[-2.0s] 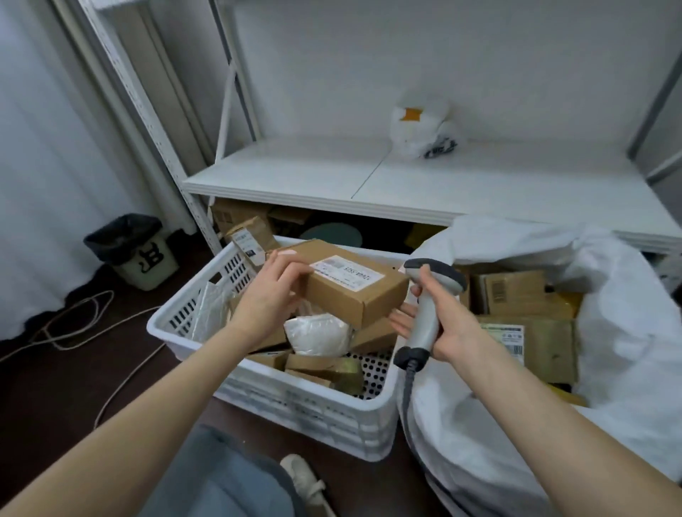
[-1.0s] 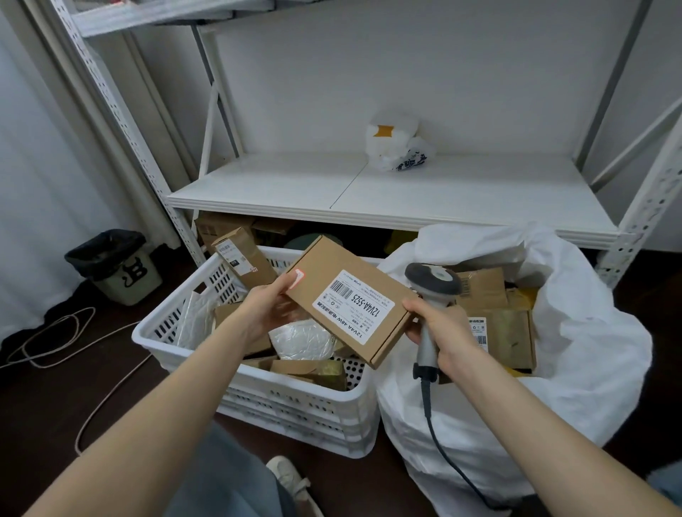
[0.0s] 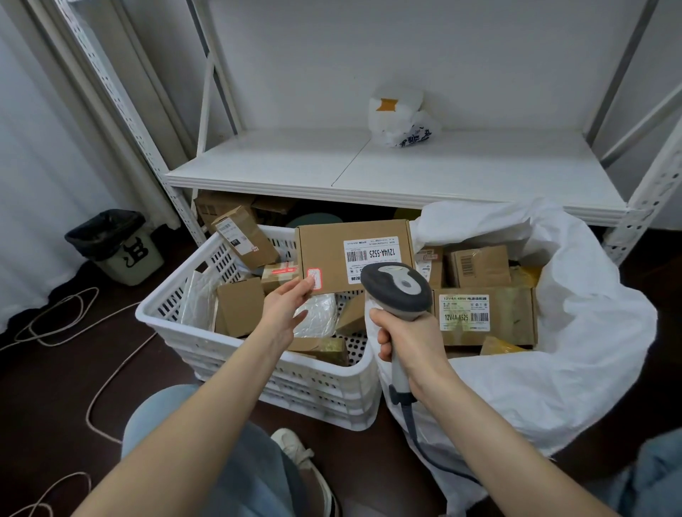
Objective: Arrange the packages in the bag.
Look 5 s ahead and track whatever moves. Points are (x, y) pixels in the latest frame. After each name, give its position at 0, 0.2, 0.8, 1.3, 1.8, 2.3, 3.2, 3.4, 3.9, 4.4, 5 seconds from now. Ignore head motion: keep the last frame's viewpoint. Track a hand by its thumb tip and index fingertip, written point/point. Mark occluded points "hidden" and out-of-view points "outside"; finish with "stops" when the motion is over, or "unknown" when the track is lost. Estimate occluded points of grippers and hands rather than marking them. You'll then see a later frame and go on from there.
gray corded barcode scanner: (397, 309) (404, 298) (509, 279) (385, 272) (346, 301) (351, 299) (423, 277) (434, 290) (446, 301) (429, 303) (424, 317)
flat cardboard box with blank pink sticker: (355, 256) (365, 240) (483, 313) stops
cardboard box with yellow tape below label: (319, 350) (319, 350) (319, 350) (319, 350) (319, 350) (315, 317) (339, 252) (350, 259) (368, 262) (378, 298) (373, 304)
left hand: (313, 281)/(305, 280) (318, 263)/(316, 263) (417, 301)/(410, 294) (316, 291)/(315, 282) (316, 336)/(313, 322) (315, 319)/(310, 307) (320, 288)/(330, 255) (326, 294)/(343, 265) (338, 269)/(342, 276) (361, 303)/(358, 290) (359, 310)/(357, 298)
right hand: (370, 314)/(375, 325) (376, 300)/(380, 309) (482, 269)/(482, 280) (364, 267)/(364, 273) (328, 291)/(334, 298) (336, 293)/(337, 297) (392, 260)/(390, 269) (402, 268)/(401, 279) (411, 290)/(419, 293) (399, 305)/(404, 312) (394, 321)/(400, 335)

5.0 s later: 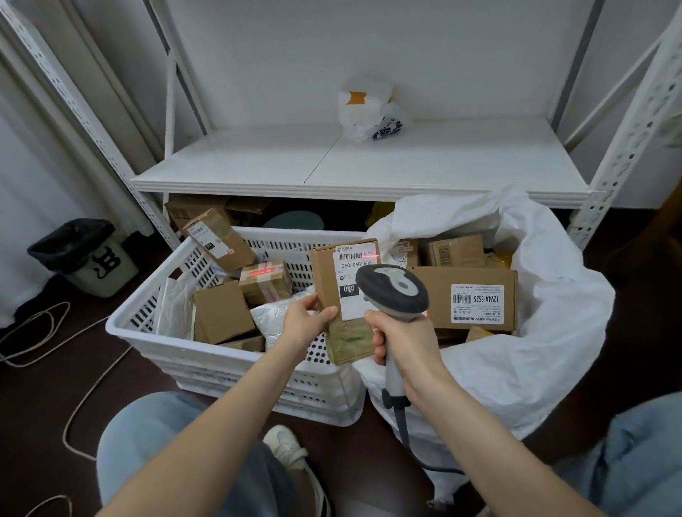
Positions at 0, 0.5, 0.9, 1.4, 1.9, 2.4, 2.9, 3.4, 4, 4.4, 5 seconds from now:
gray corded barcode scanner: (393, 310) (392, 312) (411, 281) (517, 220) (489, 231) (467, 240) (315, 267) (312, 311) (313, 334) (320, 298) (365, 273)
cardboard box with yellow tape below label: (347, 301) (348, 302) (356, 263) (446, 255) (431, 241) (423, 248) (431, 247) stops
cardboard box with yellow tape above label: (278, 357) (278, 357) (278, 357) (278, 357) (278, 357) (278, 357) (278, 357) (278, 357) (281, 360) (283, 293) (291, 248)
left hand: (334, 308)/(331, 296) (334, 308)/(329, 296) (340, 268)/(335, 259) (427, 238)/(424, 247) (435, 261)/(438, 236) (416, 254)/(421, 252) (269, 298)/(263, 293) (278, 340)/(265, 342) (290, 353)/(274, 359) (271, 308)/(270, 309) (274, 283)/(280, 276)
right hand: (364, 316)/(370, 330) (364, 319)/(370, 330) (380, 282)/(383, 292) (490, 214)/(491, 220) (464, 227)/(464, 233) (445, 238)/(446, 244) (294, 265)/(294, 269) (294, 308)/(299, 315) (297, 332)/(300, 338) (296, 289)/(310, 300) (332, 264)/(345, 266)

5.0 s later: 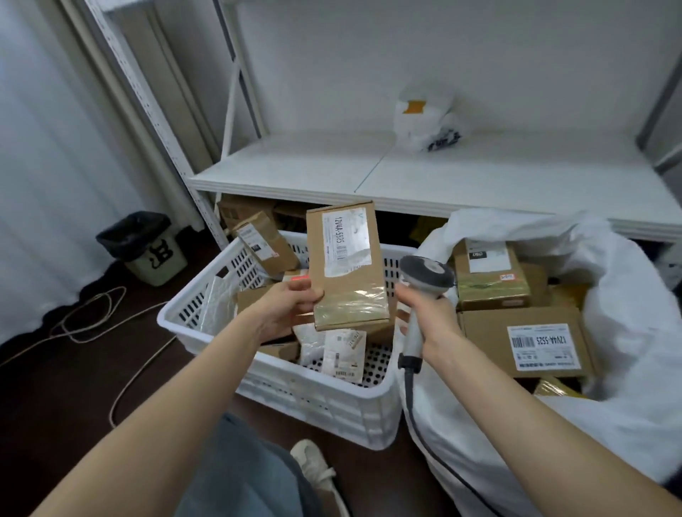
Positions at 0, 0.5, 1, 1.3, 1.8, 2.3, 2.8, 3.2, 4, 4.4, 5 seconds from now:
gray corded barcode scanner: (422, 297) (482, 310) (484, 317) (479, 321) (486, 317) (463, 375) (459, 396) (464, 399) (463, 389) (577, 287) (653, 289)
cardboard box with yellow tape above label: (347, 265) (396, 282) (399, 289) (406, 309) (409, 297) (409, 314) (410, 316) (412, 316) (413, 314) (505, 294) (571, 295)
left hand: (324, 297)/(329, 291) (336, 297)/(345, 268) (345, 303)/(356, 271) (345, 299)/(358, 268) (373, 303)/(371, 298) (382, 324)/(370, 305) (384, 325)/(374, 306) (385, 325)/(378, 307) (386, 320)/(380, 304) (483, 273)/(475, 272) (567, 332)/(564, 282)
right hand: (388, 285)/(399, 287) (458, 278)/(449, 293) (448, 288)/(454, 299) (446, 309)/(443, 311) (453, 308)/(459, 311) (430, 376)/(435, 391) (423, 398)/(434, 424) (426, 402)/(437, 426) (427, 392)/(435, 408) (539, 279)/(540, 289) (614, 279)/(615, 286)

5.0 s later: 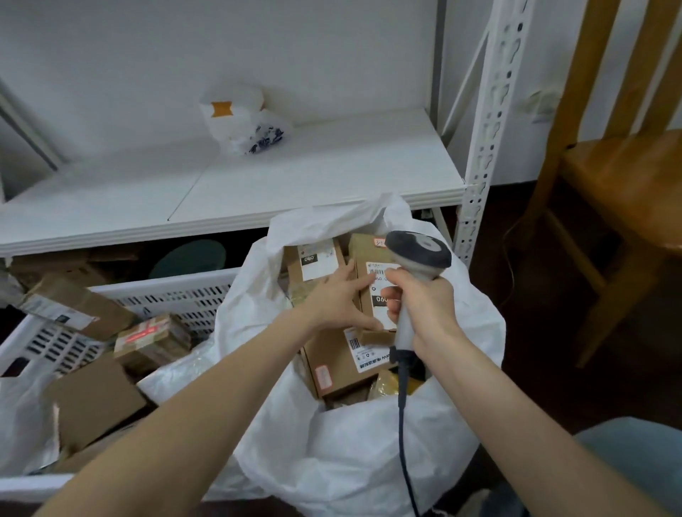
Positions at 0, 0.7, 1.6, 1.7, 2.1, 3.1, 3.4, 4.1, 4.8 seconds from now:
gray corded barcode scanner: (415, 275) (282, 320) (177, 332) (171, 327) (145, 322) (150, 363) (193, 357) (257, 465) (264, 483)
cardboard box with yellow tape above label: (379, 286) (400, 286) stops
cardboard box with 010 label: (77, 308) (77, 308) (77, 308) (77, 308) (83, 311) (122, 347) (153, 332) (222, 310) (222, 312)
left hand: (380, 326)/(374, 272) (217, 325)/(221, 302) (125, 327)/(98, 320) (97, 307)/(63, 298) (60, 304)/(46, 267) (43, 404)/(45, 406) (94, 416)/(102, 398) (189, 392)/(182, 371) (189, 393)/(183, 371)
right hand: (385, 272)/(385, 282) (250, 318)/(254, 328) (160, 334)/(159, 338) (153, 330)/(153, 334) (123, 324)/(124, 329) (113, 374)/(119, 364) (154, 368)/(160, 358) (227, 483)/(229, 507) (240, 506)/outside

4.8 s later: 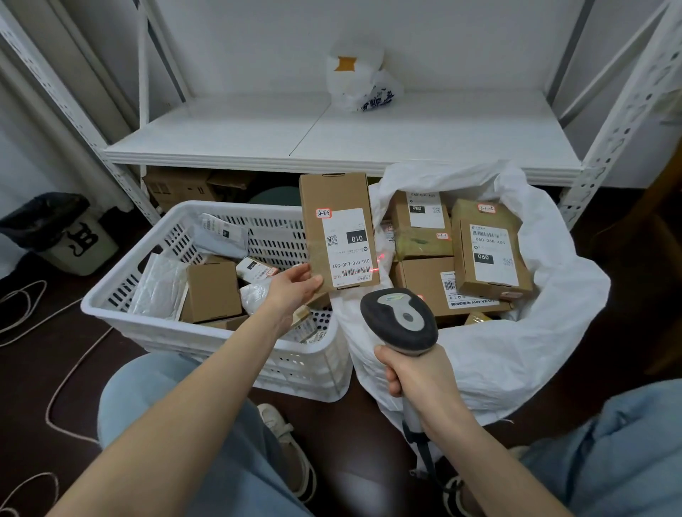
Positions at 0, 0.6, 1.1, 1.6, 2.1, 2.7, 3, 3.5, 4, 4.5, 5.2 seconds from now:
gray corded barcode scanner: (401, 341) (404, 337) (480, 255) (399, 244) (291, 259) (308, 271) (308, 254) (363, 268) (366, 299) (369, 304) (375, 293)
cardboard box with 010 label: (340, 233) (343, 231) (414, 230) (425, 245) stops
small cardboard box with red-striped tape: (284, 319) (284, 319) (284, 319) (284, 319) (284, 319) (290, 303) (270, 254) (311, 249) (324, 267) (322, 269) (318, 257)
left hand: (320, 283)/(311, 269) (324, 279)/(313, 266) (395, 246)/(384, 242) (309, 237)/(307, 231) (276, 309)/(262, 290) (291, 310)/(280, 310) (261, 262)/(261, 267) (296, 265)/(296, 251) (317, 285)/(308, 262) (310, 288)/(305, 265) (304, 273)/(299, 251)
right hand: (378, 354)/(383, 365) (380, 349)/(385, 360) (451, 254)/(450, 261) (373, 245)/(375, 250) (274, 259)/(276, 262) (292, 270)/(291, 272) (289, 255)/(288, 258) (333, 266)/(334, 276) (333, 302)/(337, 318) (336, 309)/(338, 323) (343, 294)/(347, 304)

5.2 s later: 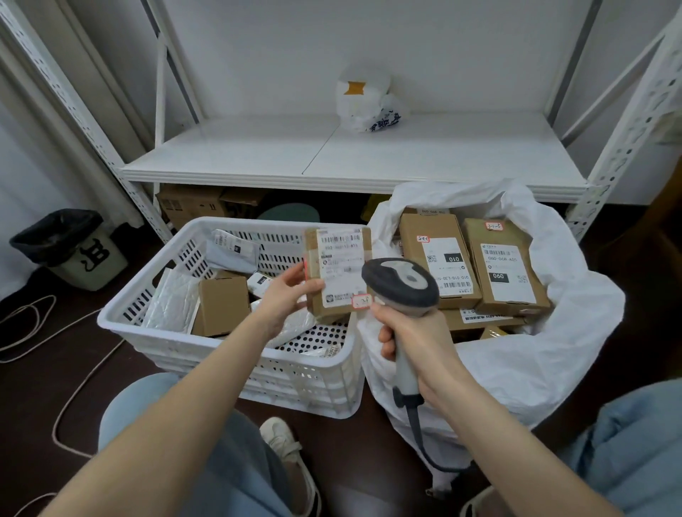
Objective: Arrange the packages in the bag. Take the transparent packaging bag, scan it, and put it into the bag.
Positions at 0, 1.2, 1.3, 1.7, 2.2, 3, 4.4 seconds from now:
gray corded barcode scanner: (401, 305) (576, 274) (579, 275) (582, 274) (564, 292) (585, 273) (525, 237)
small cardboard box with red-striped tape: (339, 271) (480, 340) (487, 324) (488, 354) (485, 337) hidden hidden
large white woven sack: (487, 314) (487, 314) (487, 314) (487, 314) (487, 314) (425, 317) (439, 328)
left hand: (325, 287)/(318, 265) (477, 340)/(481, 294) (490, 319)/(488, 275) (484, 337)/(484, 308) (485, 326)/(489, 285) (460, 282)/(453, 289) (475, 338)/(467, 321)
right hand: (369, 306)/(374, 316) (541, 259)/(542, 270) (543, 258)/(545, 271) (547, 259)/(551, 271) (531, 279)/(528, 290) (547, 278)/(548, 270) (490, 224)/(495, 231)

